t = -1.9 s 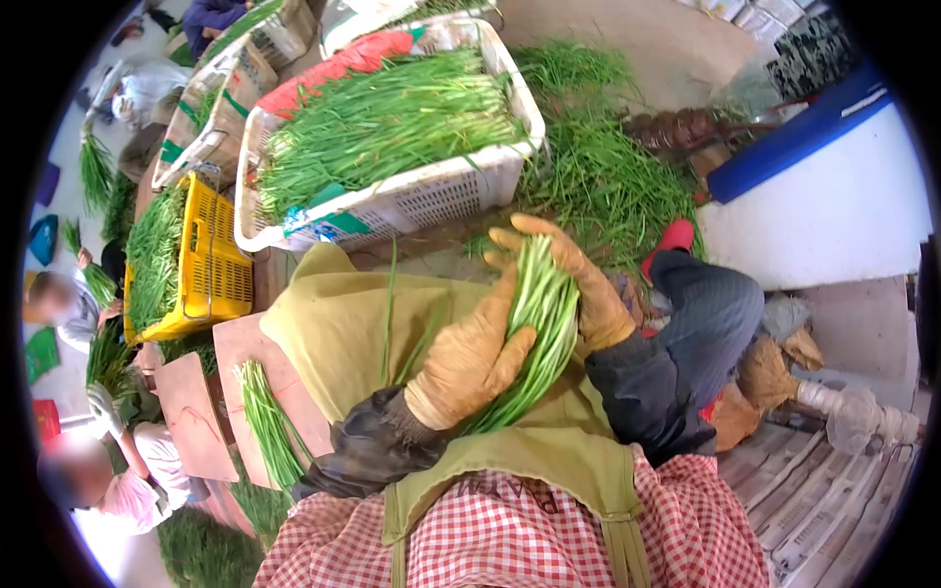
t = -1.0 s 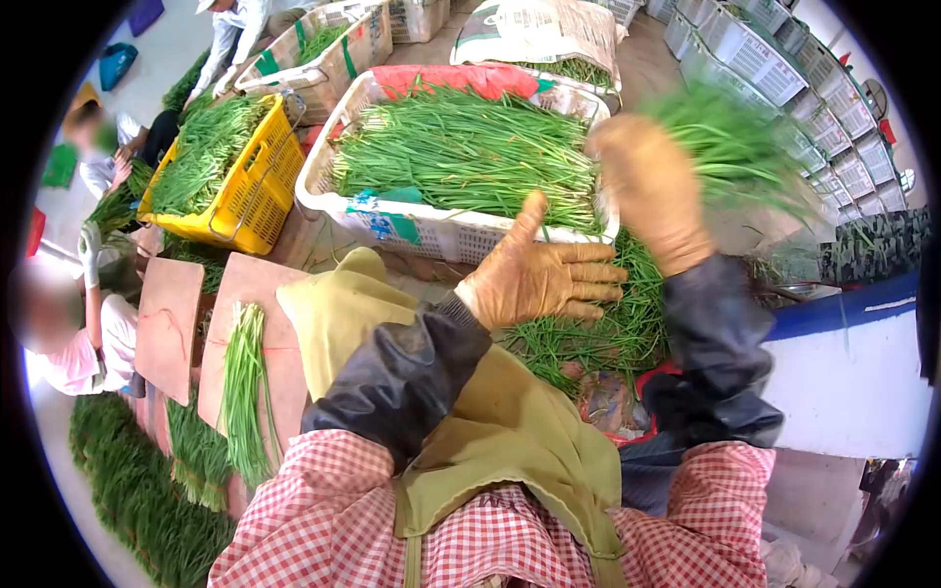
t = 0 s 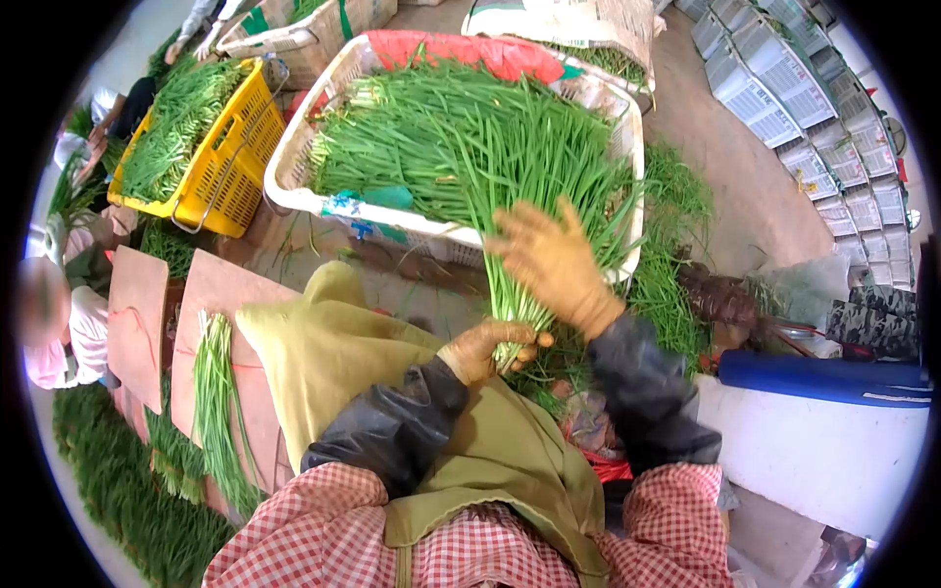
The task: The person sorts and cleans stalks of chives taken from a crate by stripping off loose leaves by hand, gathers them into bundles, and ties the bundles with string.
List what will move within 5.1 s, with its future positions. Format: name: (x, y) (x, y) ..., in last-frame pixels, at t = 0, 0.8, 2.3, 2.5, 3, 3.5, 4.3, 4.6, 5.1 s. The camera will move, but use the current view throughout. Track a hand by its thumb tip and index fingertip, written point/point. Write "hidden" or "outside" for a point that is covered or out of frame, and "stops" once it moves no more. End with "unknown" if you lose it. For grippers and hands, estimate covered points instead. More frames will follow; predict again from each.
bunch of green chives: (526, 220) (521, 183) (503, 204) (507, 205) (506, 202) (503, 201) (509, 210) (506, 213) (492, 201)
left hand: (526, 329)/(539, 323) (531, 276)/(539, 283) (496, 264)/(517, 266) (509, 270)/(524, 274) (515, 277)/(536, 278) (502, 268)/(539, 273) (521, 281)/(536, 284) (507, 286)/(524, 288) (500, 285)/(518, 287)
right hand: (500, 271)/(491, 246) (481, 241)/(473, 221) (509, 283)/(526, 276) (518, 285)/(524, 287) (653, 319)/(650, 329) (590, 278)/(583, 284) (560, 381)/(573, 380) (526, 305)/(529, 303) (505, 246)/(508, 221)

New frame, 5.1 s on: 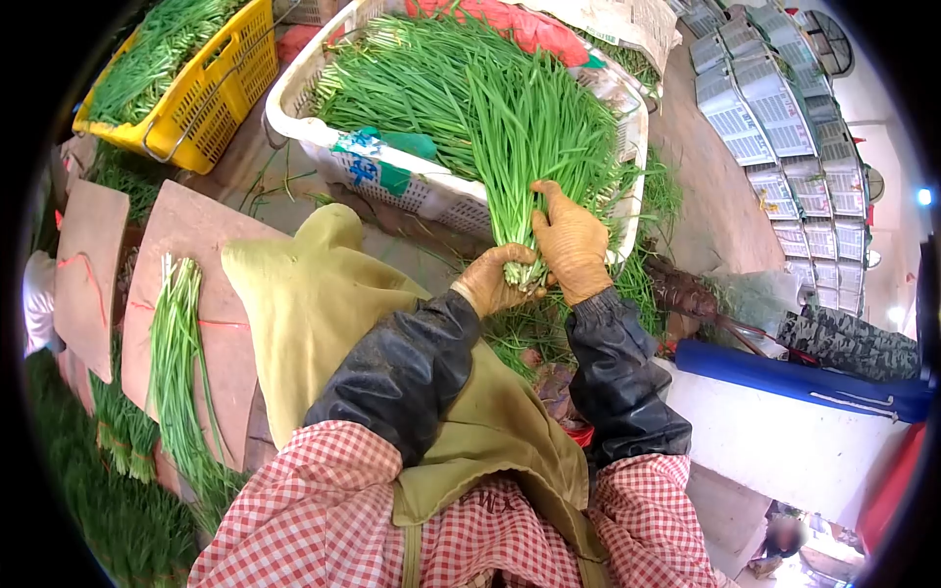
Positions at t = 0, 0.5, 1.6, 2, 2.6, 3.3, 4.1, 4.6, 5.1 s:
bunch of green chives: (532, 169) (528, 164) (538, 168) (546, 181) (534, 179) (517, 185) (519, 188) (528, 193) (551, 244)
left hand: (529, 252)/(543, 256) (521, 251)/(541, 249) (530, 250)/(555, 252) (535, 269)/(546, 274) (536, 294)/(545, 301) (534, 294)/(544, 299) (535, 294)/(541, 299) (532, 298)/(540, 304) (527, 346)/(531, 349)
right hand: (540, 215)/(544, 192) (531, 205)/(533, 180) (618, 188)/(621, 197) (586, 233)/(581, 234) (533, 185)/(519, 172) (531, 134)/(533, 139) (516, 139)/(529, 144) (575, 142)/(577, 144) (659, 250)/(654, 244)

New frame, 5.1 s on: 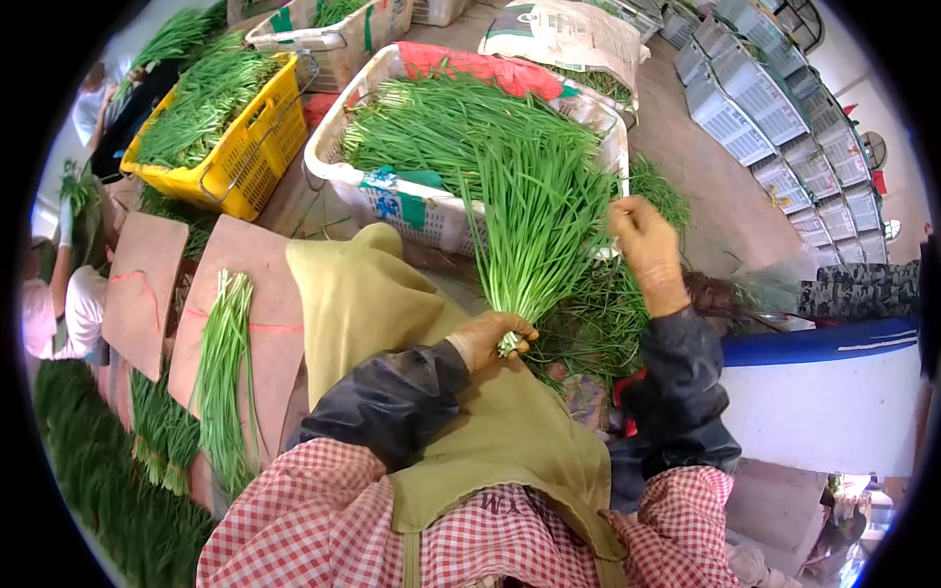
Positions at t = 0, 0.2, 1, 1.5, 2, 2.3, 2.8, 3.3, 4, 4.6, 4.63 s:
bunch of green chives: (535, 235) (531, 232) (526, 227) (541, 239) (511, 278) (468, 353) (610, 292) (457, 357) (499, 404) (465, 382) (461, 382)
left hand: (528, 326)/(533, 330) (541, 330)/(544, 331) (536, 331)/(533, 329) (536, 337)/(537, 340) (477, 357)/(485, 359) (403, 440)/(411, 447) (550, 372)/(538, 235) (510, 393)/(526, 321) (513, 432)/(510, 404) (453, 411)/(479, 407) (452, 410)/(479, 407)
right hand: (617, 213)/(615, 212) (527, 251)/(519, 245) (498, 221)/(508, 230) (579, 226)/(584, 228) (478, 387)/(430, 335) (433, 421)/(380, 375) (605, 280)/(612, 218) (678, 267)/(613, 241) (564, 370)/(571, 363) (592, 347)/(553, 357) (588, 352)/(543, 360)

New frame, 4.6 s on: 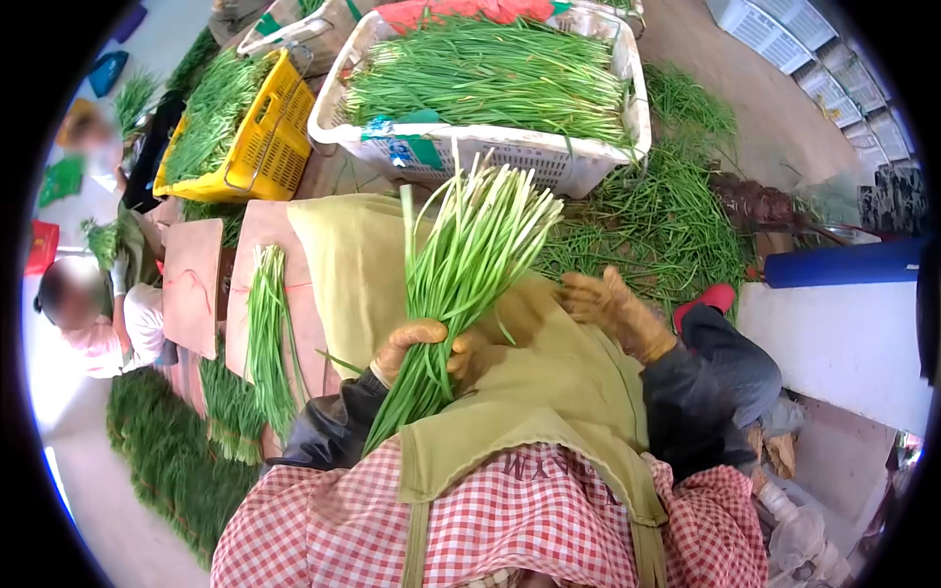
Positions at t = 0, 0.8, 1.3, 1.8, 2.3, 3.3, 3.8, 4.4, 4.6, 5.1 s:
bunch of green chives: (445, 301) (516, 318) (526, 307) (510, 338) (478, 304) (481, 302) (476, 306) stops
left hand: (435, 331)/(472, 328) (486, 282)/(500, 233) (518, 312)/(537, 296) (492, 348)/(518, 326) (459, 292)/(479, 295) (431, 273)/(451, 273) (452, 278)/(483, 281) (435, 283)/(455, 280) (430, 280)/(447, 281) (436, 280)/(458, 281)
right hand: (607, 262)/(566, 279) (624, 192)/(553, 180) (602, 209)/(581, 213) (639, 203)/(634, 214) (626, 238)/(630, 239) (545, 258)/(543, 254) (553, 231)/(554, 212) (561, 220)/(564, 207) (623, 179)/(637, 192) (505, 221)/(509, 211)

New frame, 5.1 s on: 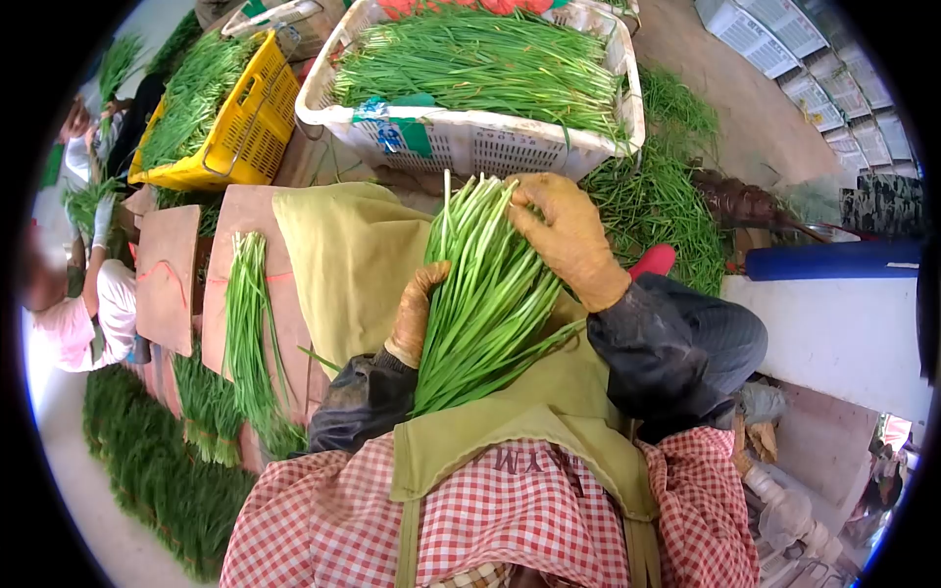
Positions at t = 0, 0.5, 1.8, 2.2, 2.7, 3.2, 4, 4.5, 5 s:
bunch of green chives: (478, 294) (495, 305) (500, 306) (492, 289) (508, 284) (462, 310) (442, 325) (422, 324) (461, 246)
left hand: (440, 265)/(462, 267) (454, 254)/(483, 262) (459, 252)/(496, 265) (443, 239)/(520, 257) (469, 244)/(488, 259) (414, 240)/(478, 246) (393, 254)/(449, 261) (385, 237)/(443, 239) (471, 136)/(493, 154)
right hand: (518, 205)/(520, 196) (610, 289)/(603, 298) (577, 319)/(570, 293) (618, 311)/(597, 293) (606, 193)/(552, 169) (581, 211)/(509, 229) (528, 231)/(507, 231) (504, 226)/(458, 234) (512, 137)/(485, 145)

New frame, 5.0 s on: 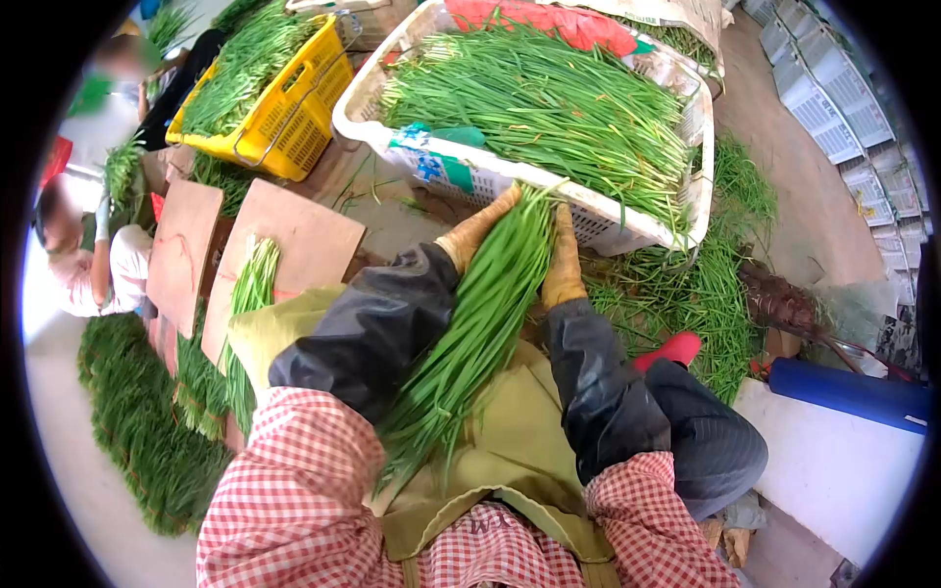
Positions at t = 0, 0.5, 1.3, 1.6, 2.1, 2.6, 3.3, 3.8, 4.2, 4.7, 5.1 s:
bunch of green chives: (478, 323) (377, 309) (401, 419) (411, 423) (424, 438) (429, 417) (447, 438) (422, 477) (827, 162) (98, 404) (222, 334)
left hand: (515, 200)/(536, 226) (438, 203)/(469, 233) (360, 354)/(461, 361) (371, 360)/(459, 362) (385, 401)/(478, 397) (394, 358)/(482, 360) (432, 386)/(485, 390) (437, 455)/(482, 440) (275, 363)/(238, 259) (107, 343)/(45, 363) (244, 313)/(200, 287)
right hand: (562, 211)/(530, 209) (528, 202)/(473, 180) (595, 374)/(559, 393) (495, 424)/(478, 439) (575, 329)/(544, 285) (593, 335)/(552, 289) (552, 420)/(530, 316) (532, 378)/(553, 359) unknown

